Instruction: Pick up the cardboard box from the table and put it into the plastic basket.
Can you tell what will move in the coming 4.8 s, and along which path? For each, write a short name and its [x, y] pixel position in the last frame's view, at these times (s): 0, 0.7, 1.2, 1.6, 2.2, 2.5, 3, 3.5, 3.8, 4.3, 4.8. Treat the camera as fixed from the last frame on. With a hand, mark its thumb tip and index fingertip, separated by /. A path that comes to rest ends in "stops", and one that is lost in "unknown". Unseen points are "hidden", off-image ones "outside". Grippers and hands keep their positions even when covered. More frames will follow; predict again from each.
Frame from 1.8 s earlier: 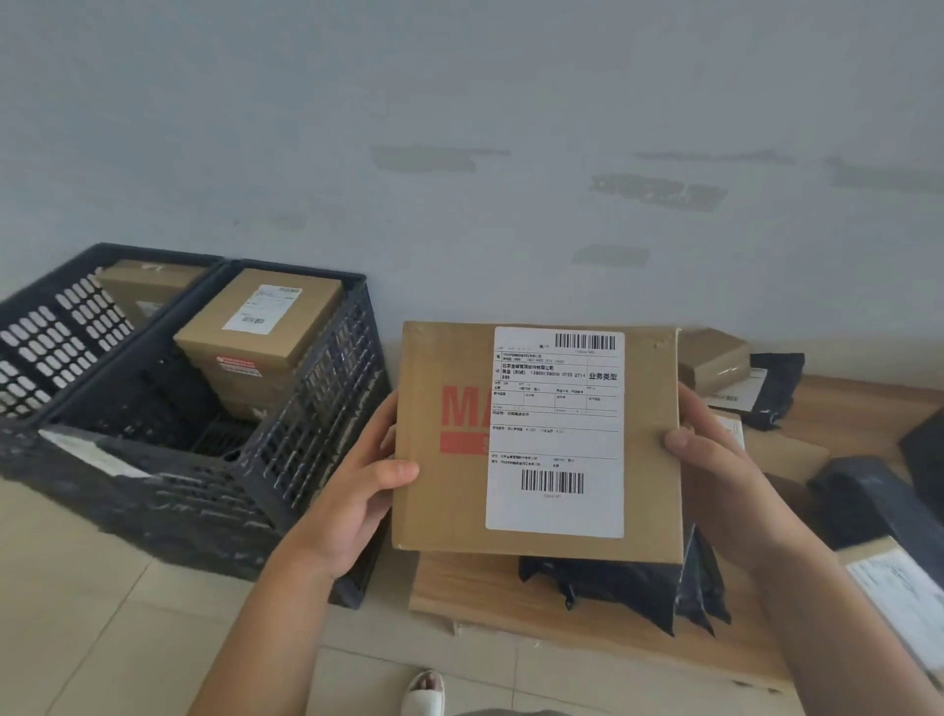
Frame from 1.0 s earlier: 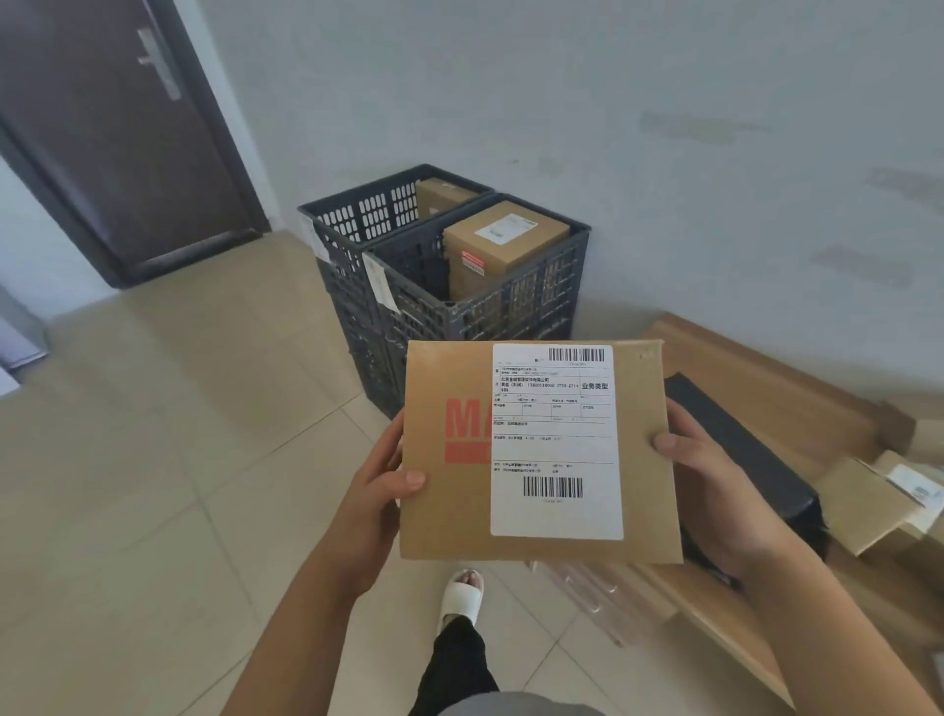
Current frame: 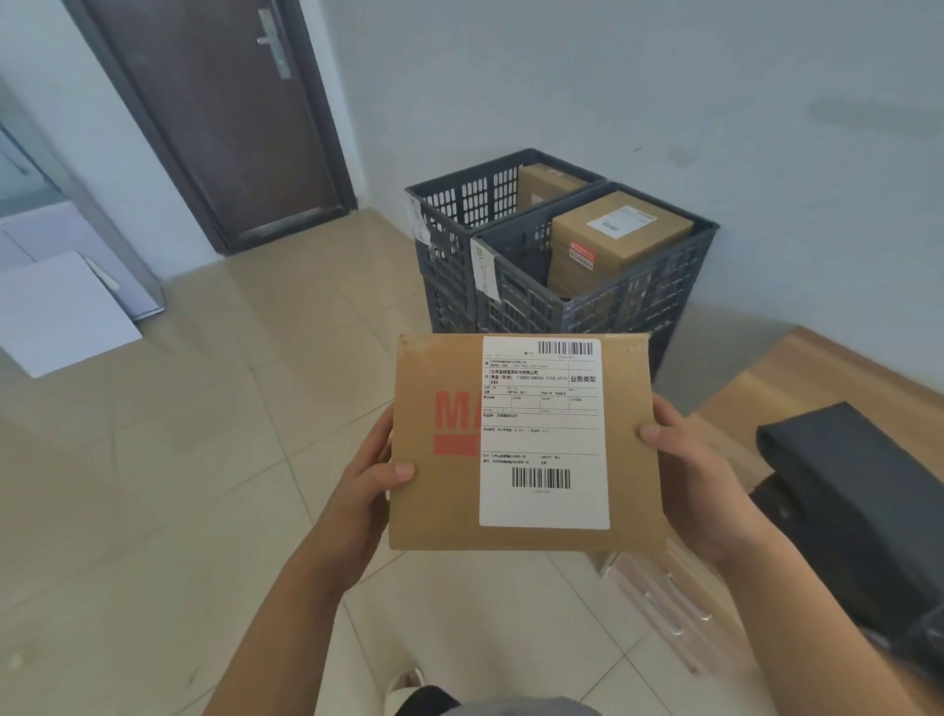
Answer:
cardboard box with red lettering: [525, 441] [285, 356] [322, 231] [357, 173] [424, 124] [475, 163] [513, 206] [529, 219] [530, 218] [530, 220] [521, 201]
left hand: [423, 475]/[434, 412] [190, 375]/[236, 339] [258, 223]/[288, 220] [302, 160]/[330, 180] [388, 107]/[405, 109] [448, 150]/[456, 149] [491, 199]/[497, 201] [507, 209]/[513, 210] [507, 209]/[514, 208] [506, 210]/[515, 209] [496, 187]/[502, 192]
right hand: [637, 434]/[606, 392] [353, 342]/[372, 321] [372, 213]/[385, 217] [400, 155]/[401, 167] [450, 151]/[453, 130] [484, 179]/[506, 172] [507, 204]/[539, 211] [513, 215]/[540, 219] [510, 217]/[537, 217] [508, 220]/[536, 218] [510, 198]/[532, 201]

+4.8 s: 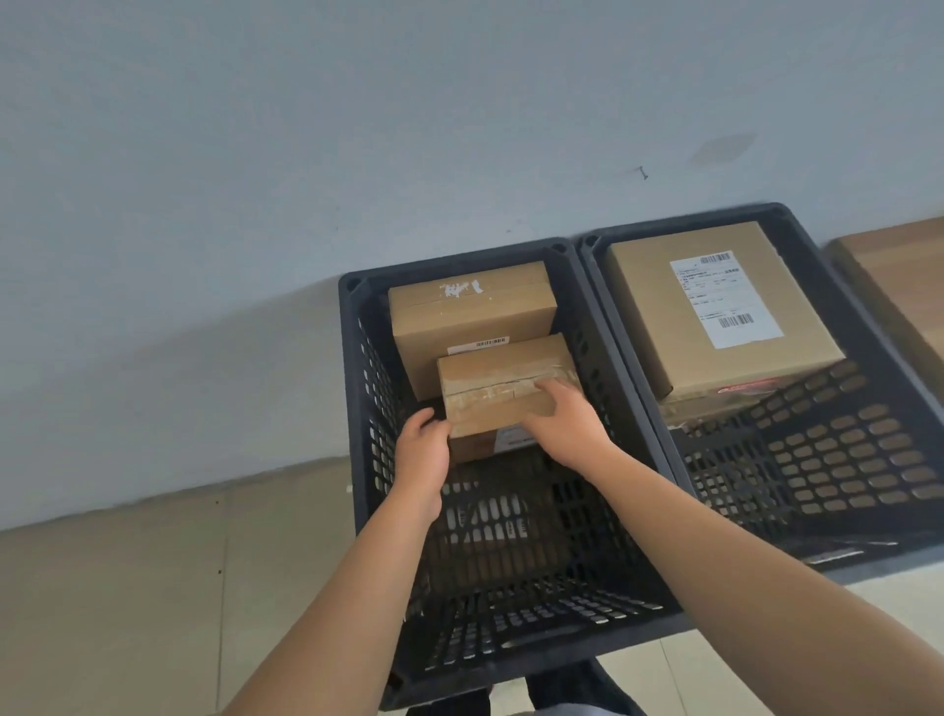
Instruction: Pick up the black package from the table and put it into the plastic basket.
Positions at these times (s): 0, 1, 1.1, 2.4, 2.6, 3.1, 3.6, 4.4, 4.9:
cardboard box with red lettering: [509, 393] [522, 408] stops
left hand: [446, 418]/[433, 404] outside outside outside outside outside outside outside outside
right hand: [524, 417]/[535, 376] outside outside outside outside outside outside outside outside

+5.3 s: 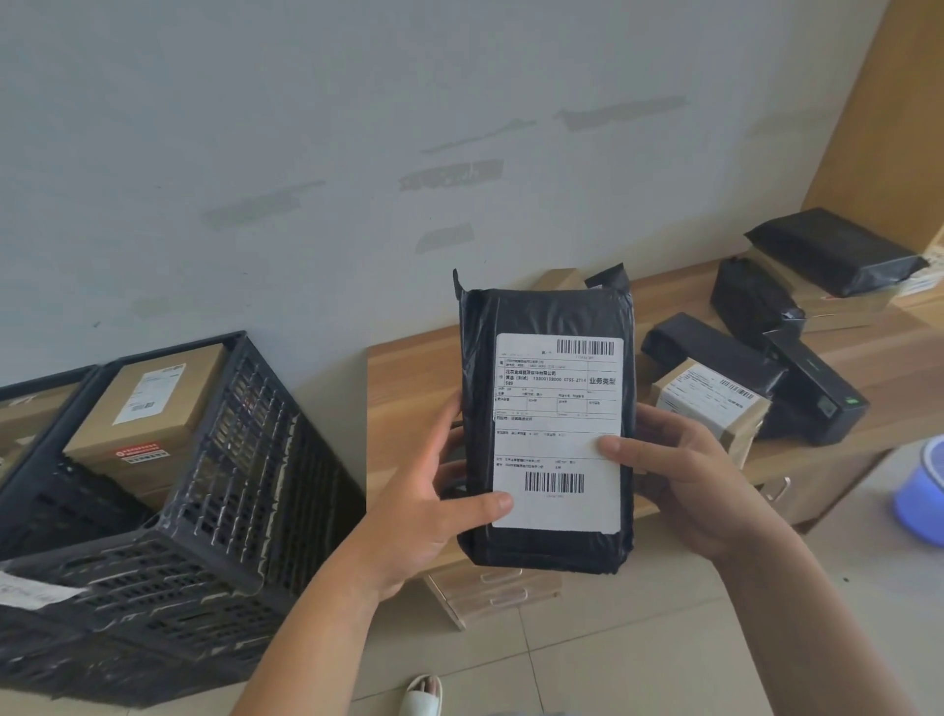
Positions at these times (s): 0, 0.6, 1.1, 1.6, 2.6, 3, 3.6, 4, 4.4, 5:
black package with white label: [546, 428] [549, 453] [305, 566] outside outside outside outside outside outside outside
left hand: [514, 498]/[481, 386] [519, 530]/[486, 415] [318, 652]/[265, 531] outside outside outside outside outside outside outside
right hand: [608, 445]/[584, 408] [609, 479]/[614, 393] [409, 562]/[400, 466] outside outside outside outside outside outside outside/[20, 450]

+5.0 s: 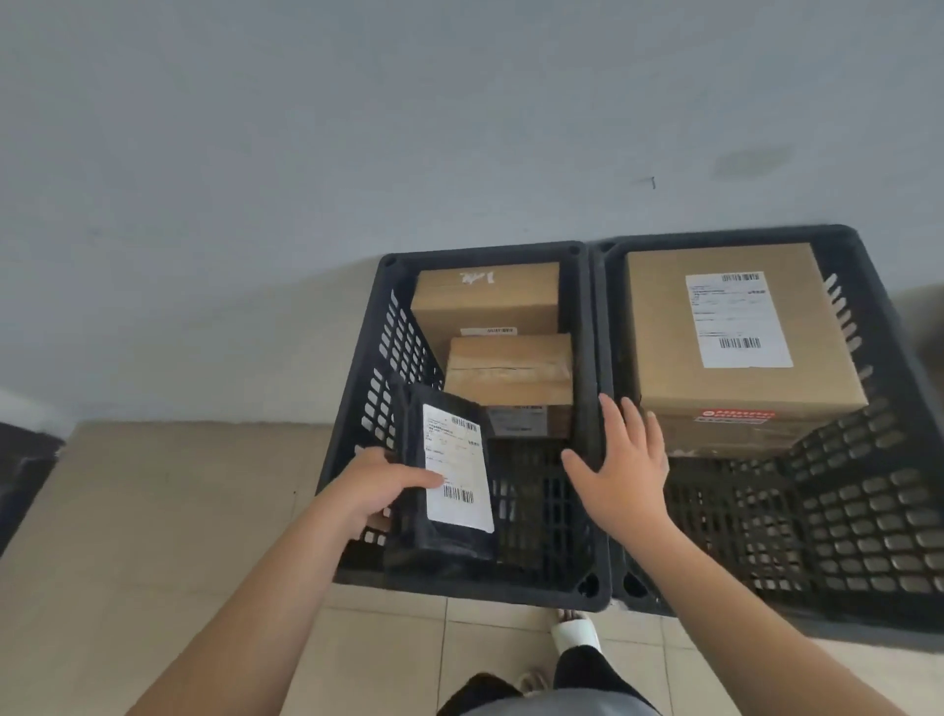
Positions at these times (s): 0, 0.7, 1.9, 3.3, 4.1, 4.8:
black package with white label: [445, 475] [524, 495] [533, 485] [590, 549] hidden hidden
left hand: [445, 479]/[423, 463] [513, 508]/[500, 489] [545, 541]/[553, 464] outside outside outside
right hand: [568, 444]/[607, 391] [572, 455]/[609, 404] [580, 455]/[612, 407] outside unknown

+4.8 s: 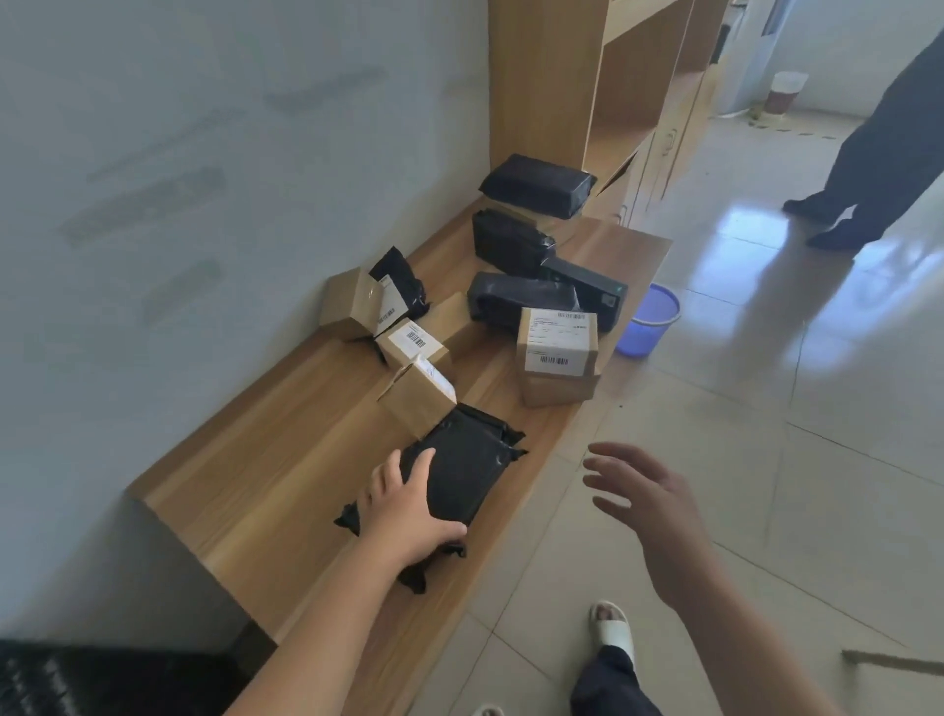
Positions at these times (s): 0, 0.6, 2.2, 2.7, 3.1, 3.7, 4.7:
black package with white label: [447, 475] [440, 480] [505, 412] [525, 370] [554, 372] [525, 424] outside
left hand: [466, 522]/[428, 442] [455, 517]/[419, 443] [525, 410]/[538, 393] [572, 393]/[505, 381] [612, 397]/[547, 381] [595, 473]/[516, 450] unknown
right hand: [594, 461]/[586, 452] [566, 363]/[556, 358] [571, 345]/[520, 369] [592, 310]/[549, 313] [617, 317]/[590, 309] [598, 364]/[542, 340] unknown

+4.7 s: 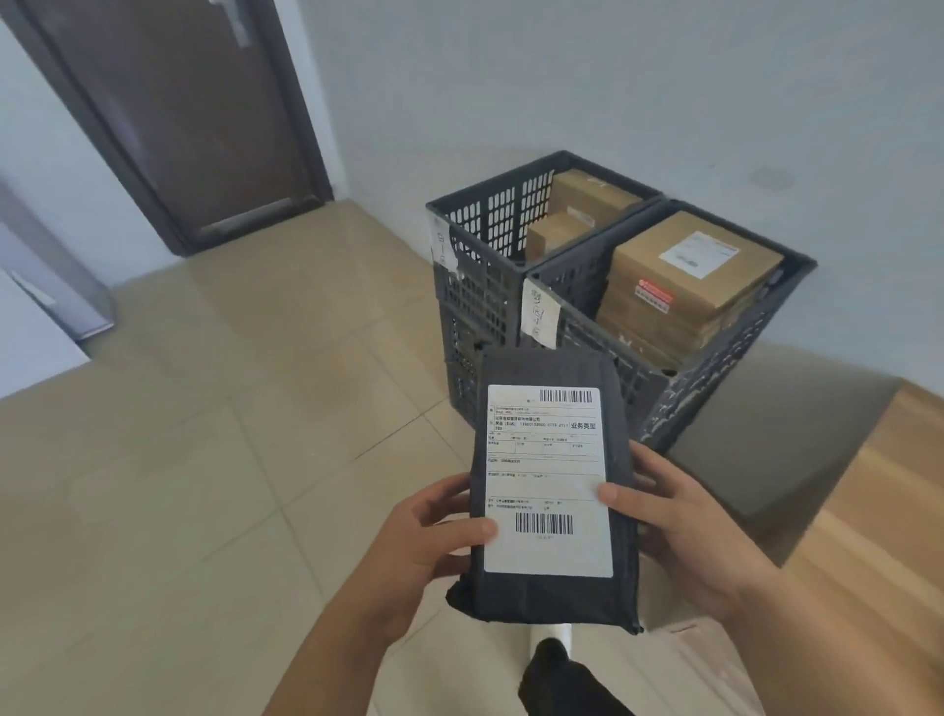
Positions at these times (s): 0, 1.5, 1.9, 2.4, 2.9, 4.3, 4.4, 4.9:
black package with white label: [550, 484] [464, 138] [464, 127] [485, 144] [496, 211] [503, 277] stops
left hand: [493, 533]/[494, 486] [441, 152]/[456, 159] [447, 144]/[462, 151] [469, 148]/[475, 155] [488, 207]/[485, 209] [492, 273]/[501, 268] [494, 273]/[501, 276] [492, 297]/[528, 280]
right hand: [597, 488]/[591, 435] [484, 153]/[497, 146] [482, 142]/[499, 141] [527, 161]/[537, 169] [543, 239]/[583, 239] stops

